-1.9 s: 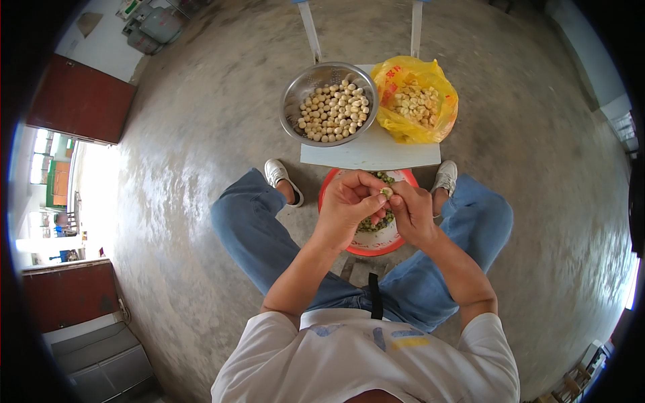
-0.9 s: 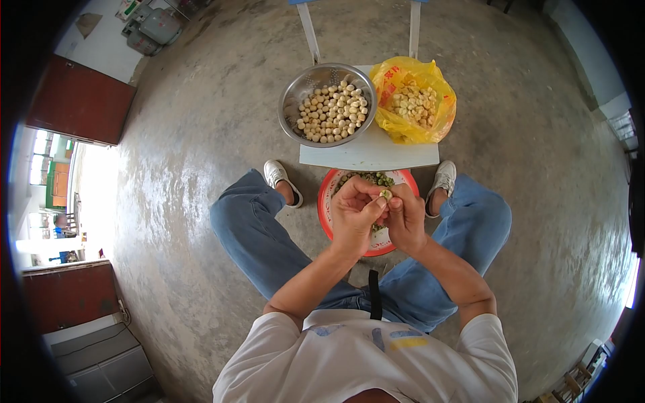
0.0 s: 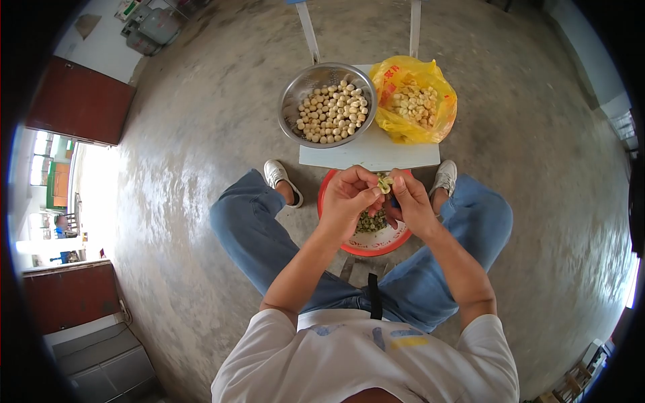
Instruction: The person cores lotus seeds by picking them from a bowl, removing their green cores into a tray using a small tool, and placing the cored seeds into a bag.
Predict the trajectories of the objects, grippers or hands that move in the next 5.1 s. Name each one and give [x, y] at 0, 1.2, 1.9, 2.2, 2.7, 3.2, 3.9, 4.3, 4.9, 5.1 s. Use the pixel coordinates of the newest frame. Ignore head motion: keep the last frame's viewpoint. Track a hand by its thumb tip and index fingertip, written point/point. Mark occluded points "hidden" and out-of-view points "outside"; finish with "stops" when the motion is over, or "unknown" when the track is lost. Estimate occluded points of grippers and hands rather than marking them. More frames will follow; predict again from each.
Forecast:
small blue-handled knife: [394, 200] [425, 125] [422, 135] [417, 148] hidden hidden hidden [414, 197] [410, 201] hidden
pale lotus seed: [384, 186] [416, 97] [414, 106] [400, 123] [399, 148] [396, 183] [395, 181] [398, 184] [393, 188] [393, 187]
left hand: [376, 188]/[375, 182] [414, 95]/[415, 97] [410, 106]/[411, 103] [395, 116]/[398, 112] [395, 151]/[397, 142] [391, 185]/[391, 181] [385, 182]/[388, 176] [384, 180]/[390, 181] [396, 193]/[391, 184] [394, 192]/[390, 183]
right hand: [398, 174]/[387, 195] [432, 91]/[420, 113] [422, 105]/[417, 104] [425, 103]/[431, 99] [411, 150]/[413, 152] [402, 183]/[399, 192] [405, 181]/[401, 195] [415, 174]/[405, 198] [409, 181]/[401, 201] [403, 183]/[399, 199]

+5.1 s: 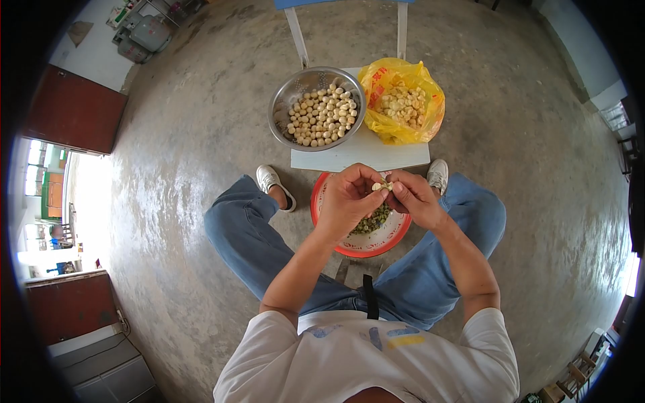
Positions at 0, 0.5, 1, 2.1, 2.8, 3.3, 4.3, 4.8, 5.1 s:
small blue-handled knife: hidden hidden hidden [406, 188] hidden hidden hidden [411, 153] [399, 163]
pale lotus seed: [383, 186] [384, 185] [384, 183] [397, 170] hidden hidden hidden [385, 158] [402, 147]
left hand: [385, 191]/[380, 182] [380, 184]/[378, 182] [364, 172]/[369, 177] [389, 177]/[386, 177] [379, 170]/[376, 173] [378, 150]/[376, 155] [387, 133]/[389, 136] [379, 144]/[381, 145] [372, 145]/[376, 148]
right hand: [393, 182]/[390, 198] [389, 181]/[388, 199] [392, 180]/[391, 197] [406, 163]/[399, 183] [430, 121]/[424, 111] [421, 124]/[417, 108] [391, 156]/[397, 140] [394, 153]/[394, 150] [385, 167]/[388, 155]

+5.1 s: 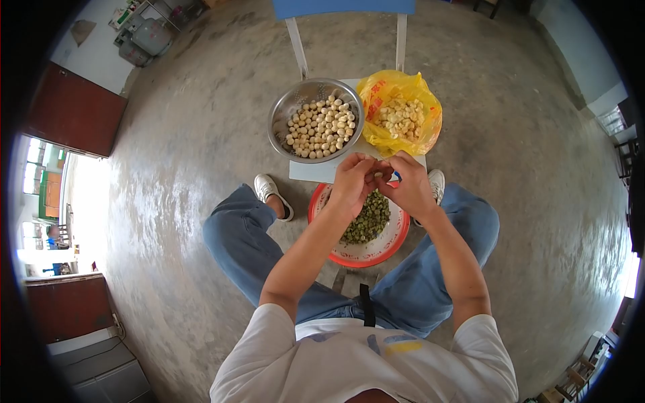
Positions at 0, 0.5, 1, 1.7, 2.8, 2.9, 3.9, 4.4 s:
small blue-handled knife: [396, 176] [439, 148] hidden hidden hidden hidden hidden [363, 199]
pale lotus seed: [400, 160] [431, 140] hidden hidden hidden hidden hidden hidden
left hand: [370, 158]/[374, 160] [358, 169]/[364, 176] [354, 232]/[349, 219] [355, 235]/[359, 218] [326, 130]/[316, 130] [329, 141]/[324, 139] [350, 187]/[355, 178] [348, 188]/[355, 183]
right hand: [383, 180]/[386, 168] [417, 140]/[423, 133] [409, 153]/[414, 141] [395, 165]/[399, 156] [378, 212]/[378, 205] [373, 208]/[370, 202] stops

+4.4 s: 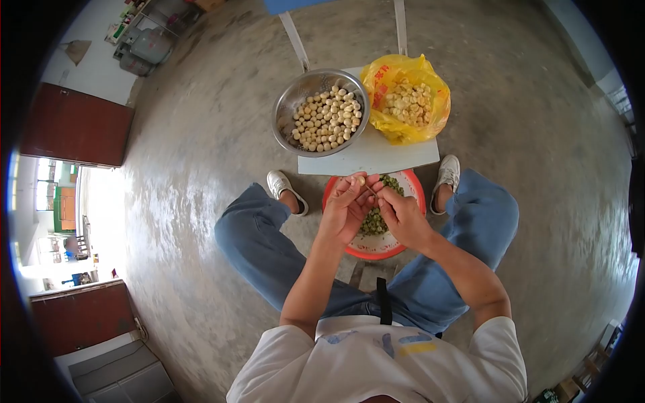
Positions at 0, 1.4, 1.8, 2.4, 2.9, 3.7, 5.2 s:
pale lotus seed: [361, 180] [363, 187] [370, 190] [380, 203] [374, 202] [397, 187] [391, 193]
left hand: [356, 180]/[363, 175] [364, 186]/[370, 180] [371, 190]/[378, 182] [379, 208]/[379, 193] [365, 197]/[368, 196] [388, 205]/[386, 188] [384, 197]/[386, 192]
right hand: [381, 203]/[380, 199] [382, 207]/[382, 204] [383, 201]/[378, 201] [384, 212]/[384, 207] [390, 217]/[393, 207] [402, 193]/[397, 196] [395, 203]/[402, 204]

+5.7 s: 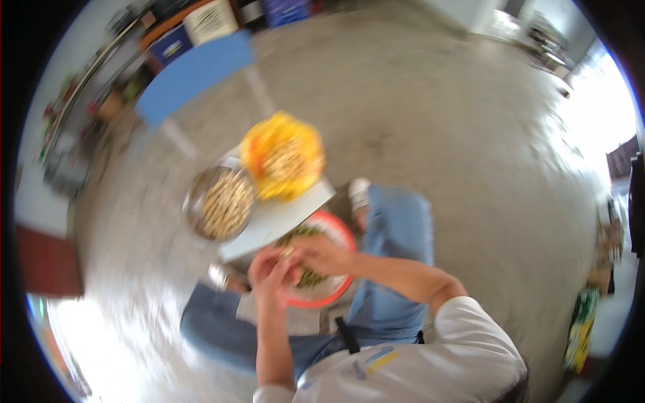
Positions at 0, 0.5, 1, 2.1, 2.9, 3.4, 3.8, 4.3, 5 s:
pale lotus seed: [287, 252] [284, 254] [284, 253] [281, 258] [281, 250] [264, 209] [279, 164] [290, 167] [290, 160]
left hand: [286, 259]/[281, 250] [284, 257]/[279, 255] [282, 257]/[280, 252] [279, 261]/[273, 259] [278, 261]/[277, 255] [262, 217]/[266, 216] [267, 168]/[271, 167] [276, 165]/[282, 164] [266, 165]/[278, 163]
right hand: [295, 257]/[285, 253] [287, 256]/[291, 262] [287, 254]/[293, 259] [282, 260]/[291, 263] [284, 250]/[290, 259] [271, 211]/[279, 210] [283, 165]/[285, 162] [283, 171]/[281, 160] [287, 166]/[282, 156]

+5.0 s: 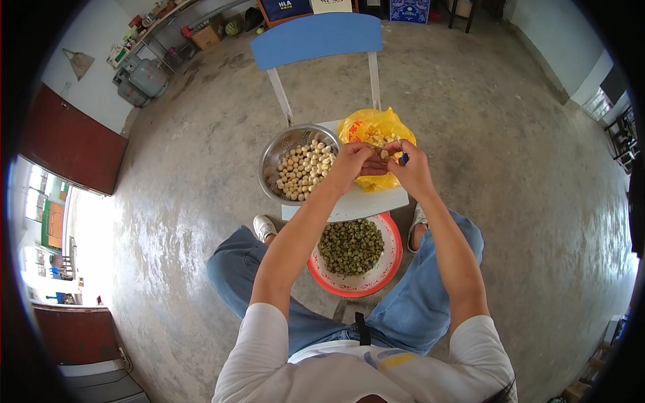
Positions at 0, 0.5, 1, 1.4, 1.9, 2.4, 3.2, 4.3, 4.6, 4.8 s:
small blue-handled knife: [404, 158] [407, 161] [401, 179] [392, 185] [369, 196] [343, 209] [346, 207] hidden hidden hidden
pale lotus seed: hidden hidden hidden hidden [320, 189] [327, 203] [335, 200] [351, 216] stops
left hand: [371, 151]/[381, 154] [357, 174]/[367, 180] [360, 263]/[362, 248] [306, 181]/[304, 175] [317, 191]/[318, 186] [326, 203]/[331, 194] [335, 202]/[337, 193] [351, 224]/[350, 209] [350, 224]/[347, 215] [348, 226]/[348, 217]
right hand: [390, 160]/[389, 150] [397, 156]/[396, 147] [389, 172]/[387, 164] [381, 179]/[378, 171] [359, 203]/[359, 205] [351, 219]/[351, 213] [352, 217]/[349, 211] [352, 222]/[349, 224] [355, 224]/[356, 224] [353, 224]/[355, 224]

